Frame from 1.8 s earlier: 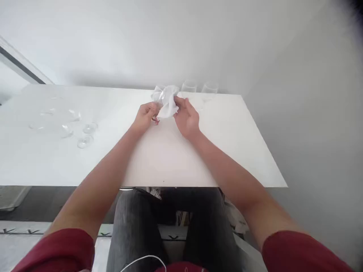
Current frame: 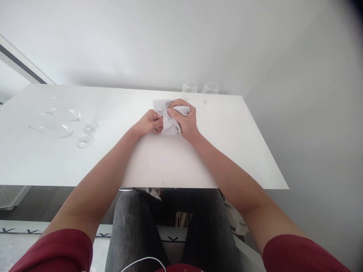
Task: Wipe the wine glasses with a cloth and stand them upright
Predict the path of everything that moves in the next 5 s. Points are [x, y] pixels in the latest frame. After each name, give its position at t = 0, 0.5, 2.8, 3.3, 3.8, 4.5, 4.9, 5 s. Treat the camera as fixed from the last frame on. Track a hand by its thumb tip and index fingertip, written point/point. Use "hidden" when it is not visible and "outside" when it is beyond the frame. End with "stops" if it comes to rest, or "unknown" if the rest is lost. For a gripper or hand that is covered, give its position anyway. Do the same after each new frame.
white cloth: [171, 118] [159, 117] [158, 128] [163, 120] [168, 118] [171, 123] [172, 125] [174, 125]
clear wine glass: [171, 117] [168, 107] [147, 104] [145, 100] [153, 110] [156, 110] [162, 101] [158, 99]
left hand: [171, 122]/[159, 130] [167, 115]/[160, 116] [132, 102]/[151, 92] [136, 110]/[139, 85] [150, 116]/[151, 97] [155, 122]/[159, 100] [159, 111]/[161, 88] [157, 107]/[157, 85]
right hand: [168, 108]/[171, 109] [157, 116]/[162, 105] [157, 115]/[155, 121] [166, 103]/[162, 110] [169, 106]/[170, 112] [170, 115]/[171, 113] [171, 113]/[175, 115] [172, 111]/[176, 116]

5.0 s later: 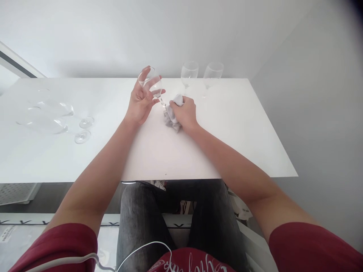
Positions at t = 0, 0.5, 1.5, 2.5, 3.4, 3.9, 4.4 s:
white cloth: [173, 115] [172, 136] hidden [165, 121] [176, 120] [174, 121] [163, 113]
clear wine glass: [154, 86] [159, 90] hidden [202, 94] [222, 94] [217, 92] [217, 92]
left hand: [153, 94]/[151, 70] [163, 100]/[160, 79] [168, 107]/[168, 104] [161, 103]/[162, 101] [162, 104]/[162, 102] [163, 104]/[162, 102] [158, 97]/[158, 98]
right hand: [170, 99]/[175, 104] [152, 132]/[162, 129] unknown

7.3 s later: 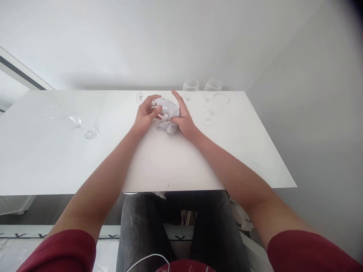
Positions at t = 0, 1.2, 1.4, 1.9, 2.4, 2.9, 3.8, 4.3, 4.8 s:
white cloth: [168, 116] [167, 117] [164, 113] [169, 112] [172, 108] [168, 110] [168, 116] [171, 112] [166, 118]
clear wine glass: [159, 108] [160, 111] [160, 111] [163, 112] [167, 109] [165, 112] [167, 114] [173, 114] [167, 104]
left hand: [163, 108]/[162, 98] [162, 106]/[161, 102] [159, 104]/[162, 108] [158, 104]/[164, 105] [166, 113]/[164, 110] [157, 109]/[157, 123] [165, 128]/[160, 132] [168, 130]/[162, 133] [169, 124]/[170, 122]
right hand: [171, 121]/[171, 92] [168, 119]/[168, 96] [165, 118]/[157, 104] [166, 115]/[159, 106] [172, 113]/[165, 108] [176, 110]/[177, 89] [167, 118]/[174, 100] [174, 112]/[176, 102] [162, 118]/[165, 113]

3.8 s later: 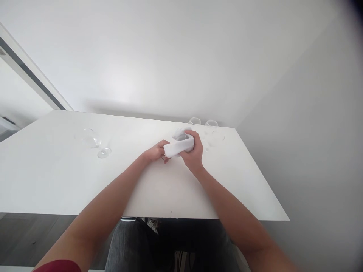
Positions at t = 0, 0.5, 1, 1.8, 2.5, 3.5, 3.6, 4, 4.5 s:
white cloth: [179, 145] [182, 143] [175, 146] [170, 148] [176, 151] [170, 154] [168, 157] [165, 160] [160, 164]
clear wine glass: [178, 143] [182, 143] [177, 135] [165, 135] [163, 142] [170, 136] [173, 138] [191, 138] [195, 138]
left hand: [174, 154]/[168, 157] [177, 156]/[171, 158] [178, 151]/[178, 149] [160, 133]/[170, 133] [164, 155]/[168, 136] [172, 143]/[174, 127] [174, 145]/[176, 129] [174, 141]/[175, 125] unknown
right hand: [178, 147]/[185, 133] [185, 143]/[187, 135] [172, 146]/[175, 141] [174, 146]/[172, 147] [179, 137]/[177, 144] [168, 156]/[167, 151] [168, 159]/[169, 156] [181, 163]/[180, 158] [163, 165]/[166, 164]

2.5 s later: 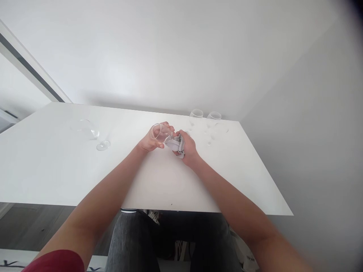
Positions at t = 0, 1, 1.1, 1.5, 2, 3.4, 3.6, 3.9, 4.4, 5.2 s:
white cloth: [177, 144] [170, 147] [168, 150] [165, 153] [160, 158] [172, 156] [173, 155] [178, 156] [171, 158] [170, 175]
clear wine glass: [163, 134] [171, 129] [174, 130] [193, 131] [197, 131] stops
clear wine glass: [92, 132] [92, 132] [92, 132] [92, 132] [92, 132] [90, 149] [90, 141] [104, 139] [157, 152] [160, 164]
left hand: [163, 148]/[169, 129] [172, 136]/[174, 119] [174, 138]/[176, 121] [174, 134]/[176, 118] unknown
right hand: [179, 130]/[178, 137] [169, 149]/[168, 144] [169, 152]/[169, 150] [181, 157]/[180, 152] [163, 158]/[166, 158] [182, 153]/[179, 141] [183, 156]/[184, 146] [185, 156]/[185, 148] [179, 153]/[176, 145] [172, 175]/[168, 149]

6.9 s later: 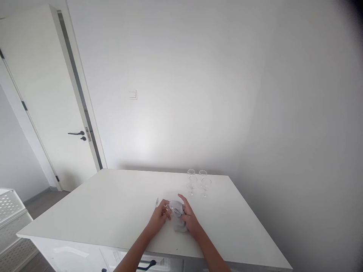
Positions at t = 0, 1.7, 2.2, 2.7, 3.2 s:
white cloth: [178, 216] [183, 210] [180, 210] [184, 207] [189, 209]
clear wine glass: [172, 209] [178, 209] [178, 213] [184, 211] [186, 214]
left hand: [172, 209]/[170, 208] [170, 211]/[170, 216] [176, 218]/[174, 226] [182, 221]/[179, 229] [185, 221]/[180, 233]
right hand: [180, 219]/[176, 197] [188, 207]/[184, 202] [181, 219]/[180, 205] [187, 212]/[185, 200] [193, 200]/[188, 195]

